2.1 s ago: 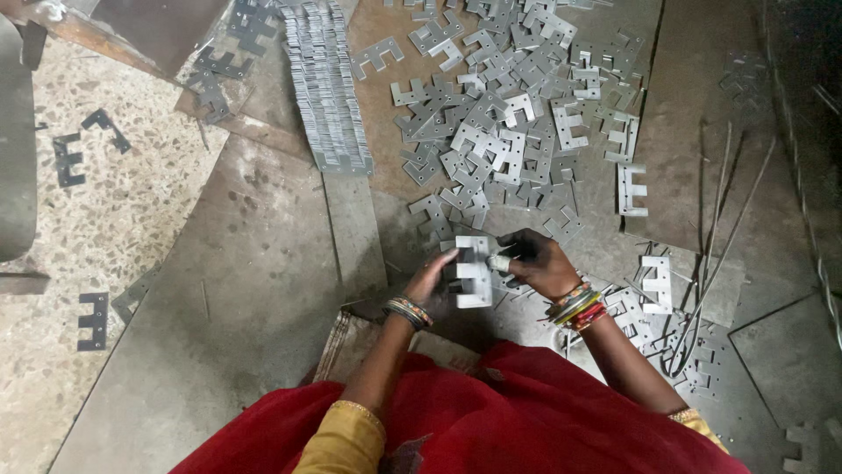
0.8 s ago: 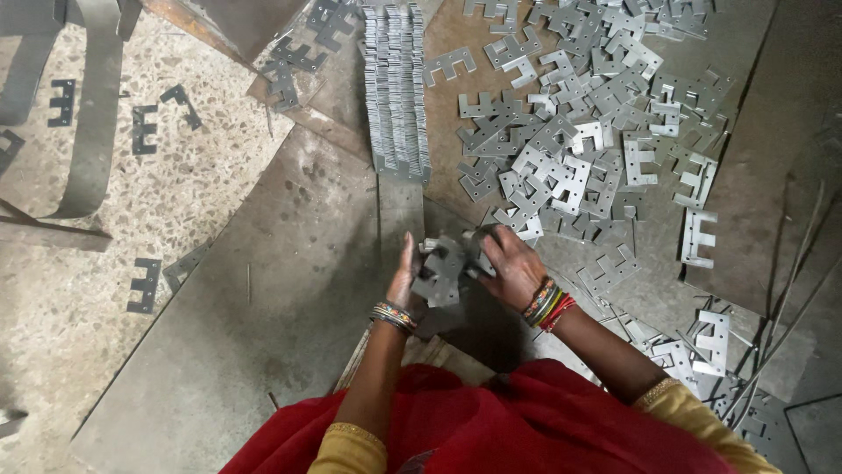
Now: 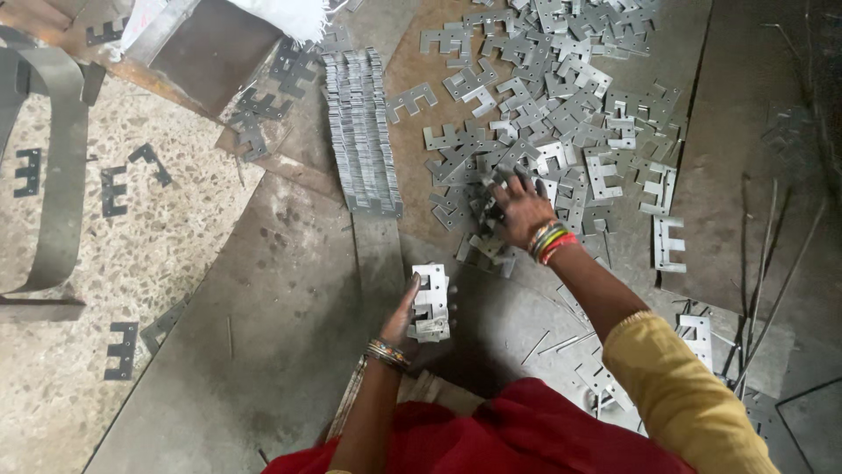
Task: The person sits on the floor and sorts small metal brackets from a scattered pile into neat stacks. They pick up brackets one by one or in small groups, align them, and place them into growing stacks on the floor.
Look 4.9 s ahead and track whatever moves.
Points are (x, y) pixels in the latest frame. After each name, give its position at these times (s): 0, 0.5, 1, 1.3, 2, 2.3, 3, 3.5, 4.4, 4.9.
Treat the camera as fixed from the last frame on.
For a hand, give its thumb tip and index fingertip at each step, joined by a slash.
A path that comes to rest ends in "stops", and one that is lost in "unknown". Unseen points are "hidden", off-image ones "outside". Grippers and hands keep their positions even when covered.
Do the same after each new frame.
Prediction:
stack of E-shaped metal brackets: (430, 303) (462, 304) (470, 307) (482, 302) (464, 305) (474, 317) (474, 308) (464, 306) (467, 303) (465, 310)
left hand: (415, 274)/(445, 276) (451, 276)/(478, 283) (478, 291)/(477, 284) (459, 271)/(488, 285) (450, 262)/(478, 278) (457, 269)/(489, 286) (468, 282)/(482, 285) (454, 281)/(470, 282) (445, 271)/(480, 273) (439, 277)/(475, 281)
right hand: (493, 230)/(488, 179) (545, 257)/(536, 218) (575, 269)/(578, 252) (534, 293)/(536, 266) (547, 305)/(533, 286) (583, 256)/(547, 229) (539, 300)/(545, 263) (515, 233)/(515, 211) (549, 228)/(544, 219) (542, 211)/(523, 196)

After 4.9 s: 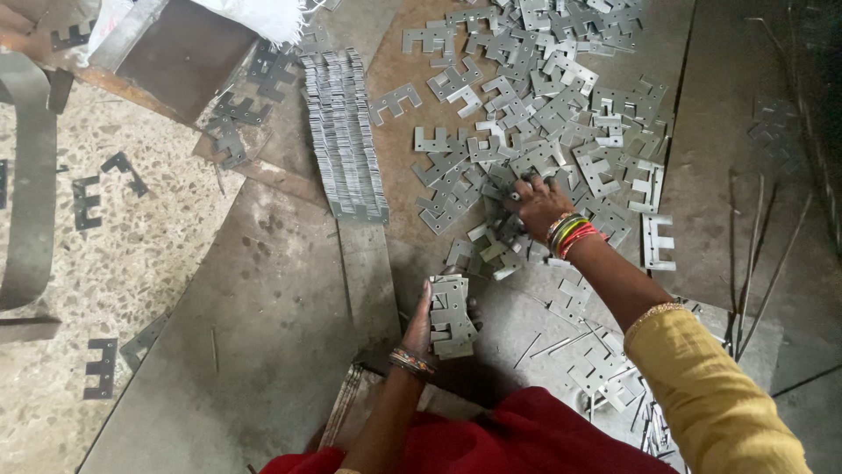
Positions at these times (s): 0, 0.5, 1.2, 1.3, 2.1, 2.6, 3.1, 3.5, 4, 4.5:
left hand: (423, 283)/(460, 286) (427, 290)/(450, 284) (412, 288)/(441, 285) (403, 282)/(437, 285) (415, 290)/(443, 283) (431, 289)/(454, 277) (448, 295)/(469, 300) (452, 302)/(465, 296) (448, 299)/(469, 298) (452, 298)/(473, 301)
right hand: (525, 213)/(505, 198) (522, 225)/(518, 210) (481, 263)/(478, 244) (479, 289)/(470, 270) (532, 242)/(565, 229) (534, 279)/(537, 265) (551, 280)/(547, 247) (532, 273)/(532, 262) (525, 279)/(527, 247) (591, 225)/(612, 193)

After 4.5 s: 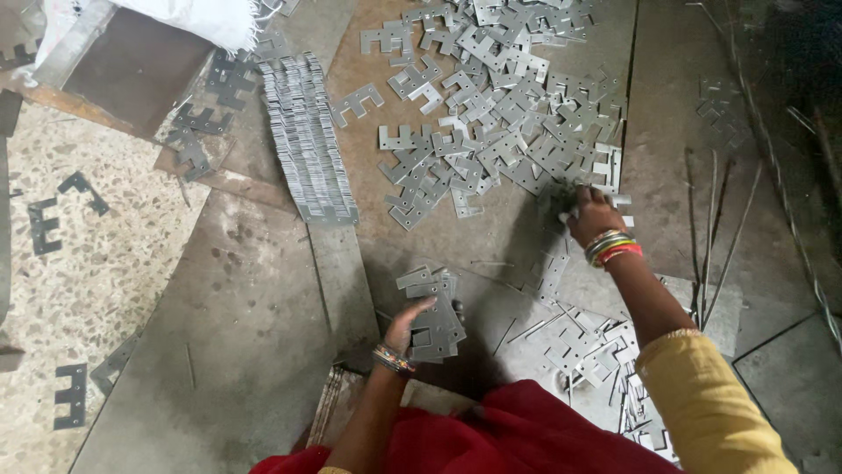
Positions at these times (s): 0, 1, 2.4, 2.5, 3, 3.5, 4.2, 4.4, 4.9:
stack of E-shaped metal brackets: (433, 313) (436, 306) (423, 308) (417, 309) (372, 300) (389, 288) (365, 281) (356, 295) (363, 294)
left hand: (430, 297)/(452, 298) (429, 292)/(449, 288) (411, 292)/(433, 297) (396, 295)/(424, 298) (377, 299)/(389, 286) (377, 320)/(376, 283) (331, 263)/(323, 252) (328, 273)/(327, 260) (316, 276)/(338, 260)
right hand: (561, 216)/(579, 183) (570, 240)/(546, 222) (477, 311)/(472, 285) (481, 317)/(478, 295) (412, 311)/(387, 273) (399, 310)/(391, 256) (385, 298)/(373, 246) (373, 320)/(365, 258) (375, 312)/(370, 255)

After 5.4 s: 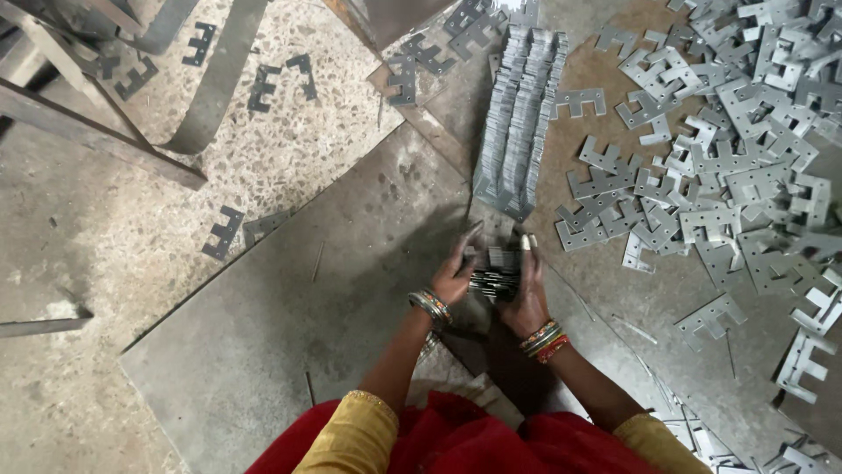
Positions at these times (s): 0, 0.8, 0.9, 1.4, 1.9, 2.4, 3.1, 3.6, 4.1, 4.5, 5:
stack of E-shaped metal brackets: (495, 274) (495, 216) (494, 214) (486, 223) hidden hidden hidden hidden hidden hidden hidden
bent metal wire rake: hidden hidden hidden hidden outside outside (804, 123) (782, 270) (711, 222) (781, 362) outside
pile of loose metal brackets: (717, 151) (717, 151) (717, 151) (717, 151) (717, 151) (717, 151) outside (791, 230) (745, 224) (732, 227) (732, 227)
left hand: (479, 260)/(477, 230) (455, 179)/(457, 170) (454, 180)/(459, 168) (456, 189)/(450, 188) (548, 316)/(555, 270) (551, 347)/(567, 301) (538, 340)/(555, 302) (545, 339)/(567, 297) stops
right hand: (490, 294)/(528, 242) (498, 238)/(548, 187) (496, 243)/(539, 194) (488, 247)/(528, 196) (795, 447)/outside outside (742, 215)/(785, 192) (730, 381)/(765, 368) (713, 293)/(728, 272) (788, 445)/(810, 424) outside

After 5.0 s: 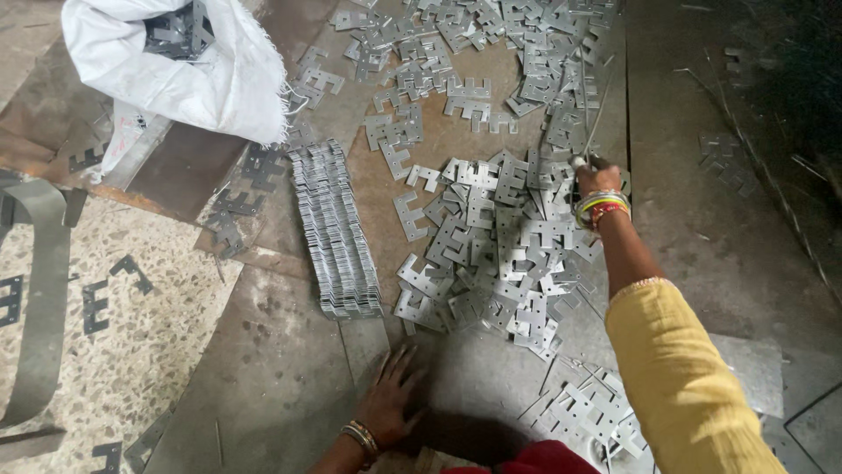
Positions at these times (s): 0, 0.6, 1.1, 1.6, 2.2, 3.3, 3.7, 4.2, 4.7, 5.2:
bent metal wire rake: (588, 112) (544, 262) (617, 300) (631, 342) (567, 285) (700, 291) (690, 288) stops
stack of E-shaped metal brackets: hidden hidden hidden hidden hidden hidden hidden (457, 253) (479, 310) (480, 336)
pile of loose metal brackets: (507, 237) (516, 252) (501, 274) (501, 274) (503, 270) (534, 259) stops
left hand: (427, 413)/(426, 370) (430, 413)/(428, 368) (432, 414)/(427, 369) (431, 417)/(427, 372) (422, 412)/(420, 365) (464, 388)/(458, 355) (502, 273)/(479, 258) (473, 261)/(455, 249) (488, 309)/(484, 287) (456, 300)/(490, 301)
right hand: (579, 158)/(592, 152) (557, 371)/(575, 341) (603, 403)/(636, 377) (637, 462)/(666, 433) (606, 386)/(617, 357) (689, 378)/(725, 358) (540, 283)/(559, 270) (578, 286)/(578, 278) (595, 313)/(586, 295) (568, 289)/(538, 264)

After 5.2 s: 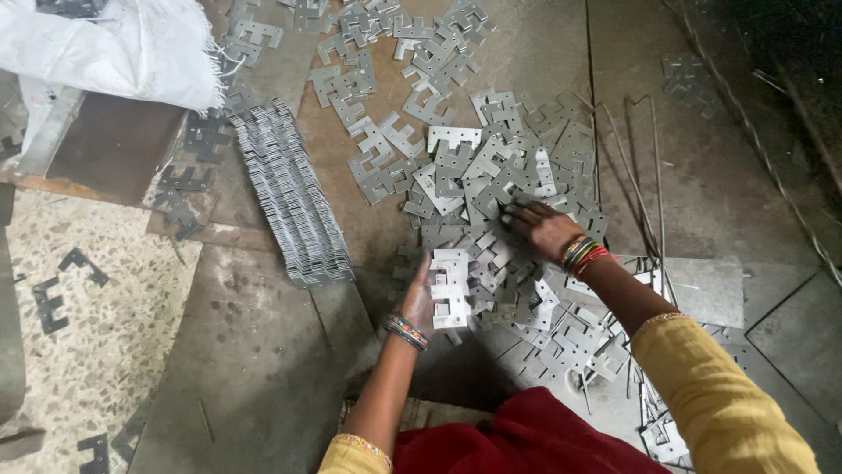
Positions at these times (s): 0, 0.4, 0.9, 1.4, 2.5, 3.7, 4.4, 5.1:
stack of E-shaped metal brackets: (450, 287) (452, 290) (436, 303) (429, 311) (421, 324) (419, 329) stops
left hand: (424, 255)/(458, 253) (402, 271)/(444, 267) (410, 268)/(439, 274) (413, 279)/(436, 280) (404, 300)/(425, 297) (387, 297)/(432, 301) (388, 298)/(434, 296) (397, 301)/(424, 299)
right hand: (534, 232)/(503, 211) (502, 251)/(497, 226) (502, 278)/(499, 260) (504, 266)/(518, 231) (488, 281)/(485, 250) (492, 303)/(489, 281) (510, 262)/(501, 246) (482, 286)/(478, 267)

